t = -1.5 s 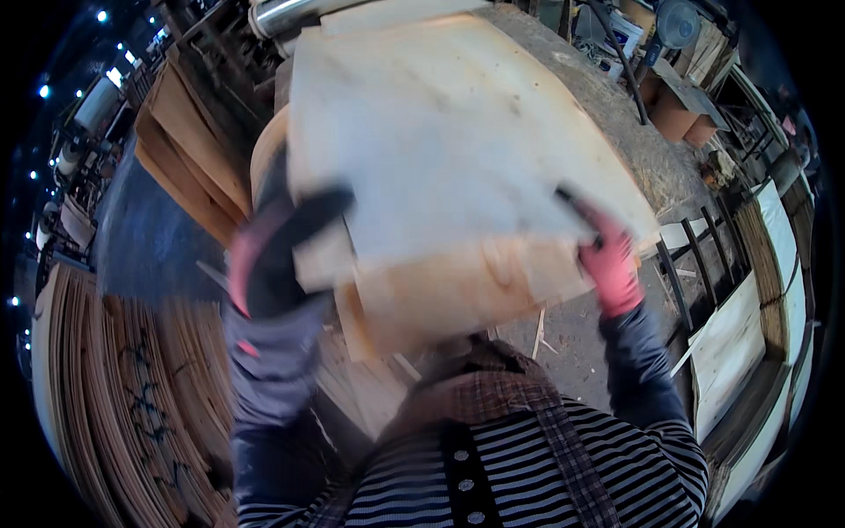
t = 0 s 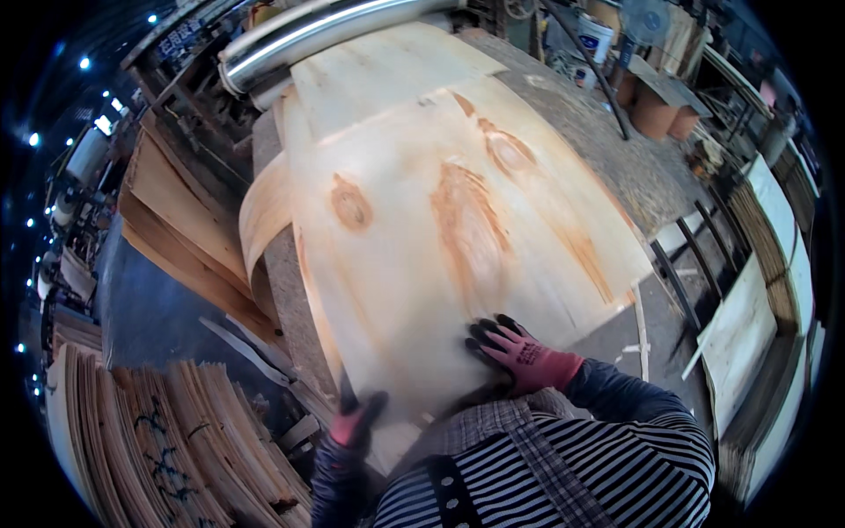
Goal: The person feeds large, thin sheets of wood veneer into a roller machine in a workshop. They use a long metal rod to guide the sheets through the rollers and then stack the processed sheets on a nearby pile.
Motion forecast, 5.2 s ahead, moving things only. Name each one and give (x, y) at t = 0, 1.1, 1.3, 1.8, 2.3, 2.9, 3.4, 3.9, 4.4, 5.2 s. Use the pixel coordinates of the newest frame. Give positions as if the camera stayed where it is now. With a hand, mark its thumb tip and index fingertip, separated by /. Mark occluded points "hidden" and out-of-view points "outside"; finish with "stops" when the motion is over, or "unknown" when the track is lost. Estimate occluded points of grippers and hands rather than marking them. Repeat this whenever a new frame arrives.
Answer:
pale veneer sheet with orange knots: (442, 238) (406, 120) (394, 99) (272, 118) (272, 118) hidden hidden hidden hidden hidden
pale veneer sheet with orange knots: hidden (448, 319) (448, 319) (410, 236) (438, 220) (435, 219) (437, 213) (412, 189) (417, 92) hidden
pale veneer sheet with orange knots: hidden hidden hidden hidden (265, 349) (265, 349) (265, 349) (265, 349) (265, 349) (489, 276)
left hand: (377, 396)/(359, 362) (344, 399)/(343, 394) (340, 405)/(336, 396) (337, 428)/(324, 380) (373, 464)/(335, 387) (427, 400)/(400, 375) (391, 367)/(381, 356) (326, 357)/(311, 334) (374, 401)/(358, 393) (301, 432)/(303, 374)
right hand: (493, 375)/(475, 333) (473, 235)/(458, 215) (456, 180)/(447, 157) (510, 390)/(496, 346) (597, 348)/(590, 319) (518, 386)/(520, 340) (518, 388)/(517, 342) (505, 300)/(493, 266) (409, 205)/(408, 181) (546, 383)/(562, 340)

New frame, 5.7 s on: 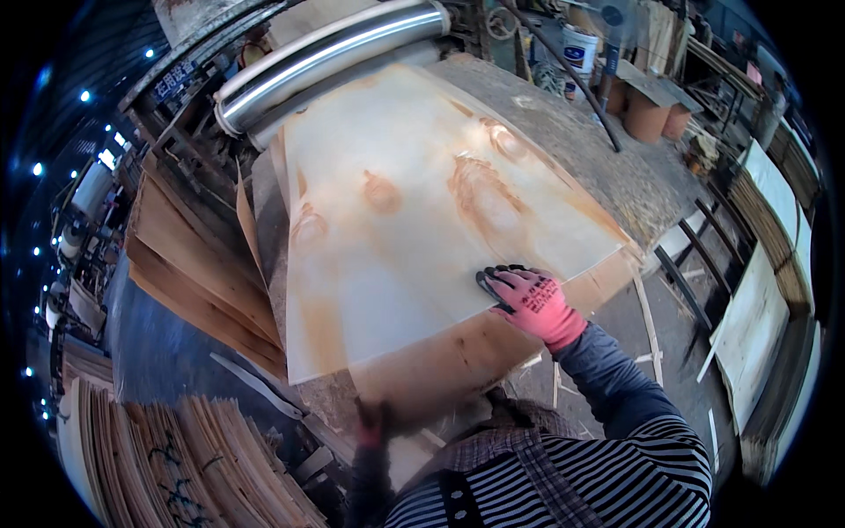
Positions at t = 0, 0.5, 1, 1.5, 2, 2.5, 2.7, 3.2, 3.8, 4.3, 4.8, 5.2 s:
pale veneer sheet with orange knots: (416, 218) (388, 140) (281, 221) hidden hidden hidden hidden hidden hidden hidden hidden hidden
greyish beige veneer sheet: (456, 363) (456, 363) (430, 282) (368, 273) (342, 171) (309, 140) (309, 140) hidden hidden hidden hidden hidden
pinkish veneer sheet with small knot: hidden hidden (334, 355) (334, 355) (334, 355) (376, 269) (371, 300) (290, 398) (339, 166) (311, 201) hidden hidden
pinkish veneer sheet with knot hole: hidden hidden hidden hidden hidden hidden (325, 305) (325, 305) (325, 305) (356, 313) (319, 413) (353, 222)
left hand: (381, 408)/(353, 397) (366, 405)/(360, 398) (484, 435)/(490, 404) (382, 396)/(362, 385) (396, 397)/(363, 385) (391, 376)/(381, 361) (429, 367)/(427, 349) (354, 459)/(360, 440) (379, 415)/(368, 403) (369, 388)/(379, 371) (336, 457)/(338, 425) (408, 413)/(376, 401)
right hand: (496, 310)/(490, 277) (432, 238)/(432, 205) (590, 362)/(593, 330) (517, 350)/(496, 322) (421, 249)/(413, 228) (472, 364)/(462, 311) (533, 355)/(531, 315) (505, 425)/(485, 399) (406, 251)/(391, 231) (489, 385)/(476, 335) (534, 396)/(535, 357) (470, 310)/(452, 281)

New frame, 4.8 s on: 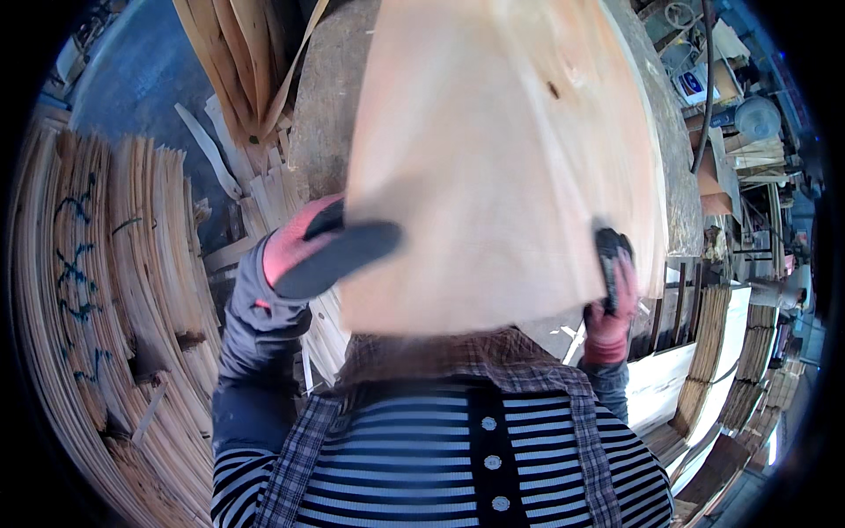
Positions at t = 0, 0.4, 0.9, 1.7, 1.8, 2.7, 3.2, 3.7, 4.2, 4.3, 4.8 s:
pinkish veneer sheet with knot hole: (495, 145) (536, 6) outside hidden hidden hidden hidden hidden hidden hidden hidden
pinkish veneer sheet with knot hole: hidden (505, 200) (505, 200) (523, 97) (513, 68) outside outside hidden hidden hidden hidden
whitish veneer sheet with orange edge: hidden hidden hidden hidden hidden (531, 108) (593, 95) (534, 33) outside outside outside
pale streaked veneer sheet: hidden hidden hidden hidden hidden hidden (537, 134) (537, 134) (537, 134) (537, 134) (587, 91)
left hand: (380, 251)/(402, 199) (408, 236)/(377, 204) (416, 192)/(411, 183) (384, 274)/(405, 258) (355, 235)/(369, 221) (419, 227)/(399, 188) (554, 340)/(541, 247) (379, 197)/(375, 172) (424, 204)/(398, 181) (418, 202)/(401, 179) (542, 204)/(536, 193)
right hand: (585, 290)/(612, 253) (546, 168)/(555, 130) (506, 90)/(526, 53) (536, 308)/(550, 274) (523, 288)/(534, 247) (507, 139)/(524, 94) (593, 271)/(609, 244) (529, 220)/(535, 177) (530, 71)/(529, 47) (531, 60)/(535, 37) (560, 275)/(591, 233)

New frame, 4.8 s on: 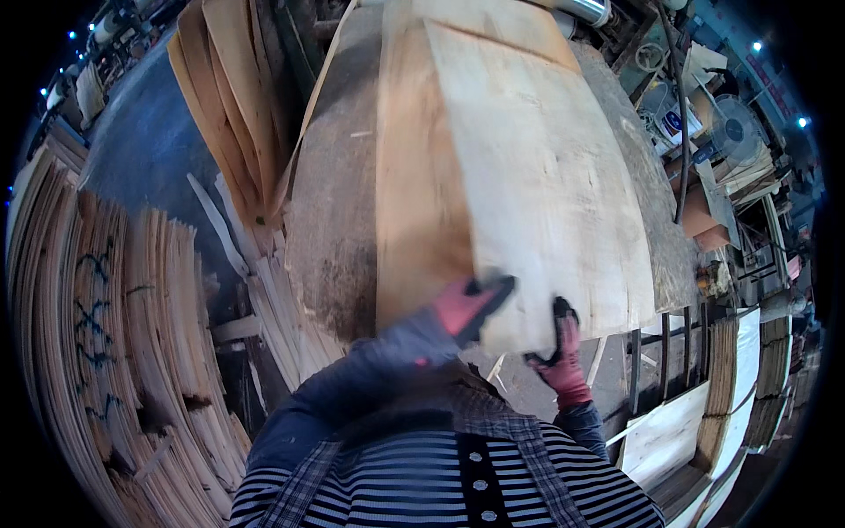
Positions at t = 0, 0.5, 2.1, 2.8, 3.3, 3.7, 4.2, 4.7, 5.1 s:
pale streaked veneer sheet: (541, 185) (507, 203) hidden hidden hidden hidden hidden hidden hidden
yellowish streaked veneer sheet: (416, 185) hidden (452, 241) (512, 77) (491, 23) (491, 23) hidden hidden hidden
whitish streaked veneer sheet: hidden hidden hidden (488, 253) (527, 188) (481, 207) (491, 97) (496, 42) (496, 42)
cream streaked veneer sheet: hidden hidden hidden hidden (400, 198) (400, 198) (400, 198) (400, 198) (516, 230)
left hand: (495, 305)/(495, 292) (392, 344)/(391, 314) (333, 324)/(383, 317) (374, 324)/(366, 309) (469, 308)/(473, 300) (387, 382)/(396, 351) (400, 335)/(371, 312) (393, 324)/(394, 300) (520, 427)/(526, 395)
right hand: (534, 357)/(560, 315) (523, 378)/(533, 342) (532, 379)/(541, 353) (500, 185)/(510, 153) (512, 359)/(533, 312) (497, 398)/(508, 370) (493, 232)/(497, 202) (476, 254)/(489, 208) (564, 382)/(575, 358)

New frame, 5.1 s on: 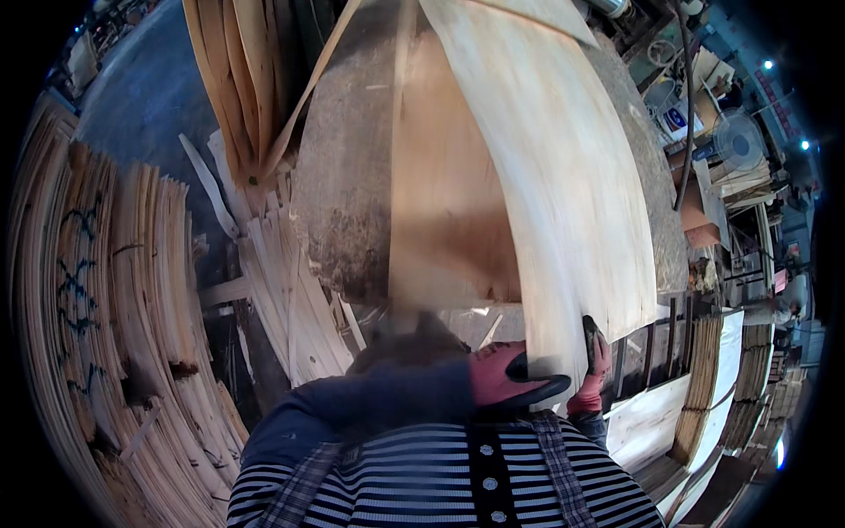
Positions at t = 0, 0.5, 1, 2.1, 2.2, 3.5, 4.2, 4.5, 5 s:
cream streaked veneer sheet: (561, 178) (532, 105) (528, 71) (527, 93) stops
narrow tan veneer sheet: (314, 79) (314, 79) (314, 79) outside outside (464, 307) (728, 260) (666, 321) (560, 264)
left hand: (554, 381)/(553, 351) (408, 291)/(383, 268) (356, 265)/(344, 247) (191, 19)/(191, 35) (189, 70)/(192, 87) (543, 407)/(552, 428) (663, 402)/(656, 399) (626, 354)/(625, 356) (445, 391)/(470, 382)
right hand: (576, 348)/(588, 324) (526, 269)/(534, 229) (494, 232)/(495, 199) (482, 228)/(493, 200) (478, 223)/(487, 191) (749, 265)/(748, 222) (747, 439)/(760, 429) (644, 448)/(654, 447) (588, 374)/(596, 358)

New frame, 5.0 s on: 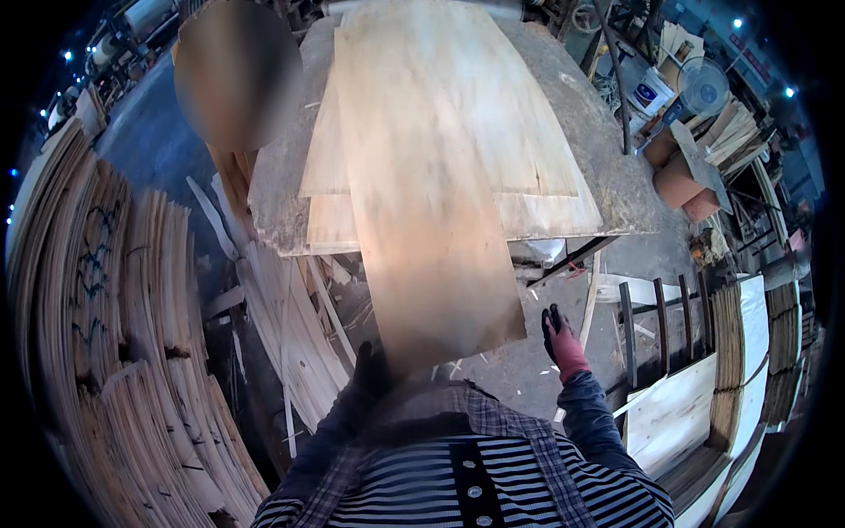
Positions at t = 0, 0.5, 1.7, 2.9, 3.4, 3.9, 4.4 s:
cream streaked veneer sheet: (508, 112) (508, 112) (488, 92) (503, 93) (497, 109) (515, 130) (515, 130)
narrow tan veneer sheet: (422, 185) (414, 202) (417, 105) (423, 102) (418, 111) (425, 109) (431, 102)
left hand: (368, 342)/(398, 338) (371, 365)/(373, 361) (315, 201)/(295, 192) (314, 237)/(303, 238) (311, 229)/(301, 236) (301, 217)/(286, 219) (300, 218)/(283, 207)
right hand: (539, 326)/(547, 308) (522, 341)/(511, 334) (498, 202)/(493, 203) (503, 221)/(503, 218) (503, 217)/(503, 219) (492, 199)/(495, 205) (459, 348)/(481, 342)

